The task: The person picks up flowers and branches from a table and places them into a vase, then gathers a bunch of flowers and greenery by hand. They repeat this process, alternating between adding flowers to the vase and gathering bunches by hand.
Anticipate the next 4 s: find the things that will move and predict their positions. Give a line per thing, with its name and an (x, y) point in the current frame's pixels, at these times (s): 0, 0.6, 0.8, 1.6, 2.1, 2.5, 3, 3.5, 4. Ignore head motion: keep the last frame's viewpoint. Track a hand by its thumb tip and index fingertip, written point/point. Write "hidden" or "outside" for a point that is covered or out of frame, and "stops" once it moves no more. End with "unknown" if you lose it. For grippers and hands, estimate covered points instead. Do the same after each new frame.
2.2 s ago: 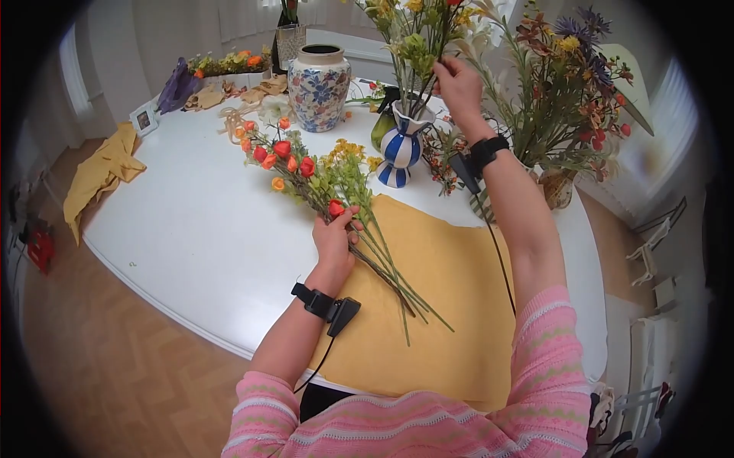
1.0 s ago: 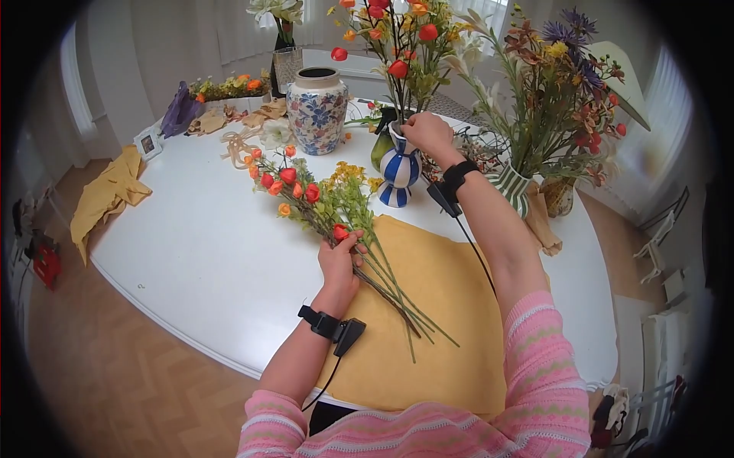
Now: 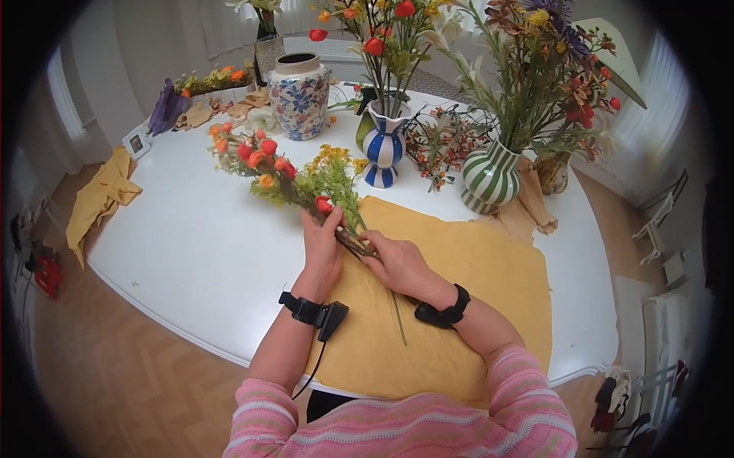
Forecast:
red and orange flower branch: (307, 197) (321, 175) (324, 175) (331, 177) (348, 166) (336, 176) (356, 161) (344, 163) (316, 188)
blue flower stem with green leaves: hidden (291, 180) (296, 179) (302, 183) (298, 197) (284, 196) (280, 201) (284, 196) (298, 200)
white flower stem with green leaves: (283, 192) (282, 178) (286, 178) (286, 181) (278, 195) (266, 199) (265, 201) (272, 196) (286, 201)
left hand: (337, 209)/(326, 203) (345, 213)/(306, 188) (349, 215)/(315, 188) (339, 207)/(312, 186) (328, 210)/(321, 196) (322, 204)/(326, 196) (313, 206)/(318, 192) (302, 198)/(312, 190) (325, 201)/(333, 190)
right hand: (365, 262)/(364, 237) (374, 238)/(371, 232) (374, 238)/(373, 232) (379, 234)/(374, 229) (387, 227)/(382, 222) (387, 229)/(384, 228) (403, 215)/(399, 218) (400, 219)/(393, 226) (383, 242)/(378, 255)

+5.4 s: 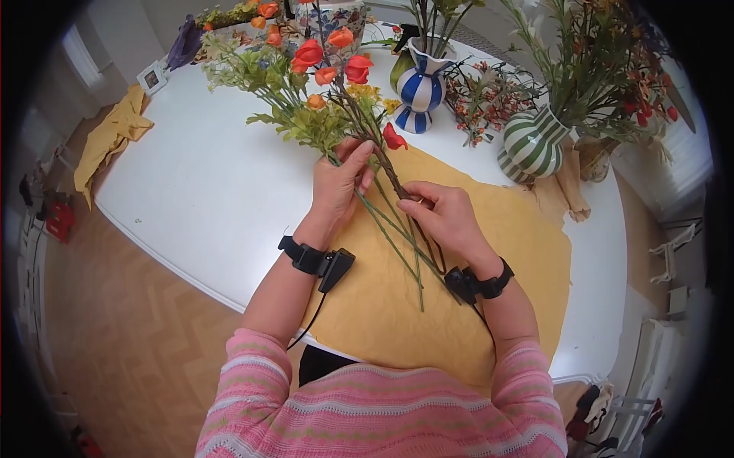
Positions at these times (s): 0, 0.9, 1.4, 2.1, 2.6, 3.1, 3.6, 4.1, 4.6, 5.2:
red and orange flower branch: (356, 114) (563, 69) outside outside outside outside outside outside stops
blue flower stem with green leaves: (315, 128) (316, 130) (312, 126) (310, 128) (308, 123) (313, 123) (316, 126) (320, 126) (319, 129) (328, 117)
left hand: (366, 144)/(368, 143) (360, 145)/(367, 139) (362, 145)/(368, 141) (364, 146)/(373, 143) (369, 150)/(376, 146) (371, 151)/(378, 147) (372, 153)/(380, 149) (373, 151)/(383, 149) (357, 141)/(370, 147) (343, 139)/(367, 147)
right hand: (404, 205)/(406, 193) (483, 150)/(479, 140) (503, 24)/(498, 21) outside/(446, 2) (435, 31)/(449, 36) (431, 44)/(447, 52) (442, 40)/(457, 47) (444, 51)/(457, 45) (369, 217)/(383, 213) (403, 173)/(396, 186)

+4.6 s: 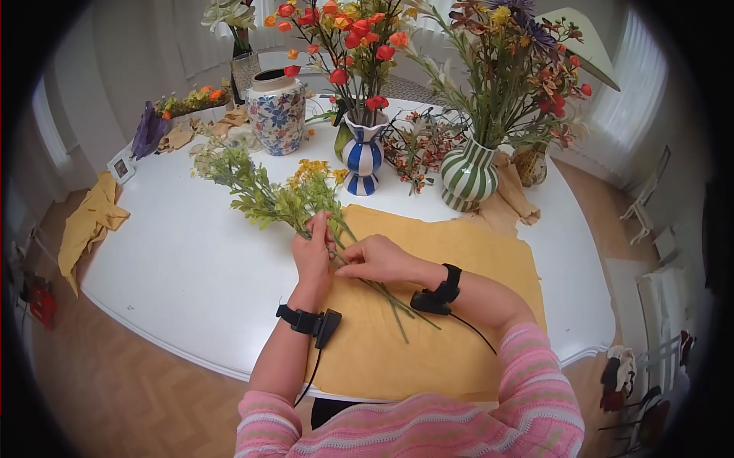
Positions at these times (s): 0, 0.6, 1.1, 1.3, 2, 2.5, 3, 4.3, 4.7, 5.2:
blue flower stem with green leaves: (289, 208) (295, 198) (306, 146) (381, 87) (390, 28) (354, 57) (352, 69) (343, 69) stops
yellow flower stem with green leaves: (329, 208) (329, 208) (329, 208) (329, 208) (329, 208) (329, 208) (329, 208) (326, 211) (327, 195) (318, 177)
white daisy stem with green leaves: hidden hidden (311, 217) (311, 217) (311, 217) (311, 217) (311, 217) (311, 217) (308, 203) (305, 202)
white flower stem with green leaves: (272, 208) (282, 212) (250, 207) (255, 206) (269, 204) (272, 203) (274, 203) (271, 206) (276, 210) (291, 206)
left hand: (319, 213)/(330, 216) (308, 214)/(327, 216) (278, 215)/(302, 214) (283, 214)/(307, 215) (293, 212)/(317, 218) (299, 213)/(321, 219) (302, 213)/(324, 222) (300, 215)/(320, 222) (313, 217)/(328, 224) (335, 221)/(342, 219)
right hand: (342, 273)/(352, 267) (360, 231)/(358, 243) (381, 204)/(374, 214) (395, 165)/(381, 177) (373, 46)/(375, 55) (356, 96)/(363, 100) (354, 118)/(369, 123) (357, 270)/(367, 257) (359, 252)/(356, 247) (358, 250)/(352, 248)

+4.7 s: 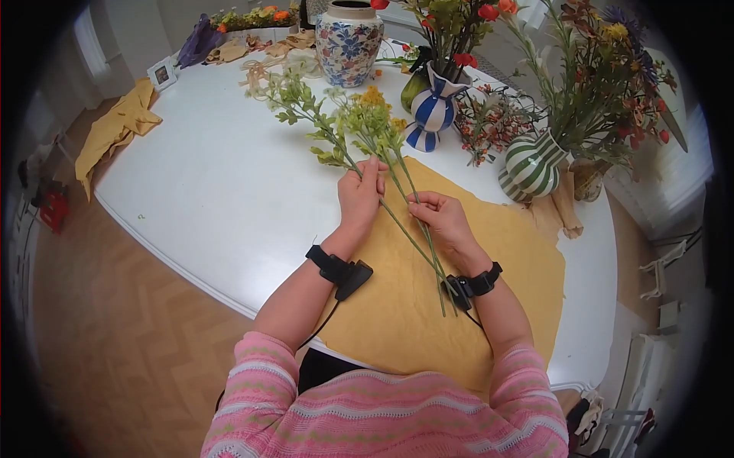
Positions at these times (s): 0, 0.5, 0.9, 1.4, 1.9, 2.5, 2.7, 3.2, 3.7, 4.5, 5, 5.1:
yellow flower stem with green leaves: (390, 140) (390, 117) (418, 104) (385, 118) (553, 49) outside outside (511, 13) (520, 23) stops
white daisy stem with green leaves: (376, 141) (377, 138) (366, 123) (357, 129) (345, 123) (352, 128) (351, 126) (353, 125) (355, 124) (352, 125) (366, 133) (371, 130)
white flower stem with green leaves: (333, 140) (351, 140) (347, 132) (343, 138) (330, 134) (339, 136) (339, 136) (339, 136) (341, 135) (337, 135) (354, 142) (359, 142)
left hand: (373, 158)/(385, 170) (397, 169)/(403, 169) (390, 160)/(396, 154) (397, 165)/(405, 158) (391, 159)/(400, 152) (396, 161)/(407, 158) (396, 161)/(407, 159) (398, 161)/(409, 161) (400, 163)/(409, 162) (397, 162)/(406, 159) (407, 170)/(413, 164) (409, 172)/(415, 165)
right hand: (410, 210)/(407, 203) (413, 207)/(405, 203) (428, 198)/(415, 207) (416, 214)/(413, 218) (514, 151)/(505, 147) (528, 19)/(518, 22) (524, 8)/(515, 11) (471, 62)/(470, 65) (464, 71)/(468, 76) (440, 166)/(435, 170) (419, 221)/(414, 232) (424, 217)/(416, 227)

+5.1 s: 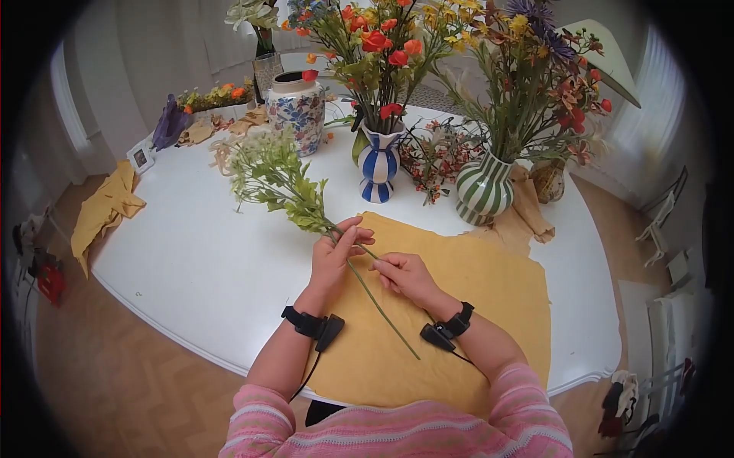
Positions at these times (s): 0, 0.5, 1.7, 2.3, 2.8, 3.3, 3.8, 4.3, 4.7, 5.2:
white daisy stem with green leaves: (305, 202) (355, 155) (328, 181) (323, 185) (308, 187) (310, 190) (314, 188) (309, 187) (361, 141) (464, 1)
white flower stem with green leaves: (306, 211) (314, 199) (301, 201) (302, 204) (301, 202) (300, 204) (298, 204) (296, 203) (285, 204) (290, 202)
left hand: (352, 228)/(360, 220) (362, 235)/(369, 226) (361, 238)/(368, 233) (361, 237)/(367, 230) (359, 235)/(362, 234) (362, 239)/(362, 239) (358, 236)/(364, 232) (363, 239)/(367, 231) (350, 230)/(355, 222) (352, 232)/(358, 226)
right hand: (376, 264)/(373, 274) (393, 247)/(382, 259) (377, 267)/(378, 272) (381, 264)/(376, 272) (378, 267)/(377, 268) (367, 282)/(366, 278) (371, 274)/(367, 269) (381, 259)/(382, 262) (418, 225)/(414, 230) (437, 61)/(432, 70)

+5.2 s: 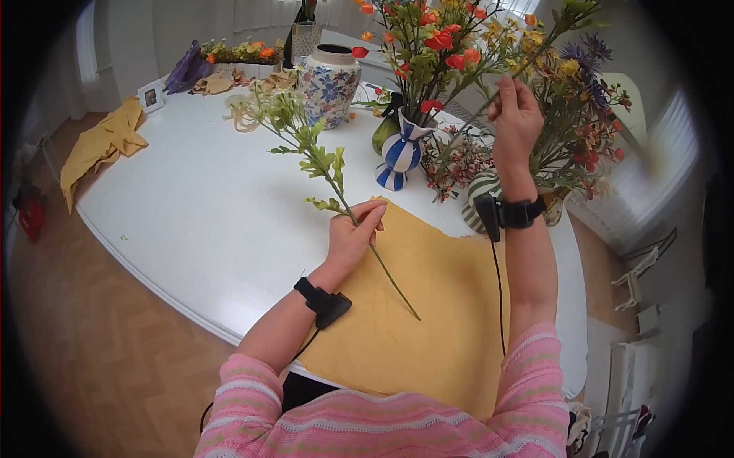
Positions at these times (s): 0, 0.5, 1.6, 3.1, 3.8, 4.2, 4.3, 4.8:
white daisy stem with green leaves: (548, 41) (487, 15) (449, 58) (461, 70) stops
white flower stem with green leaves: (323, 168) (329, 170) (332, 172) (333, 168) (345, 149) (329, 125) (328, 106) (336, 9)
left hand: (381, 210)/(386, 207) (384, 212)/(389, 210) (387, 213)/(391, 212) (374, 204)/(374, 193) (374, 206)/(384, 197) (365, 181)/(372, 175) (360, 161)/(367, 156) (361, 47)/(363, 45)
right hand: (506, 79)/(497, 84) (457, 57)/(456, 68) (422, 117)/(431, 124) (386, 257)/(382, 261) (396, 246)/(386, 253) (402, 241)/(391, 250) stops

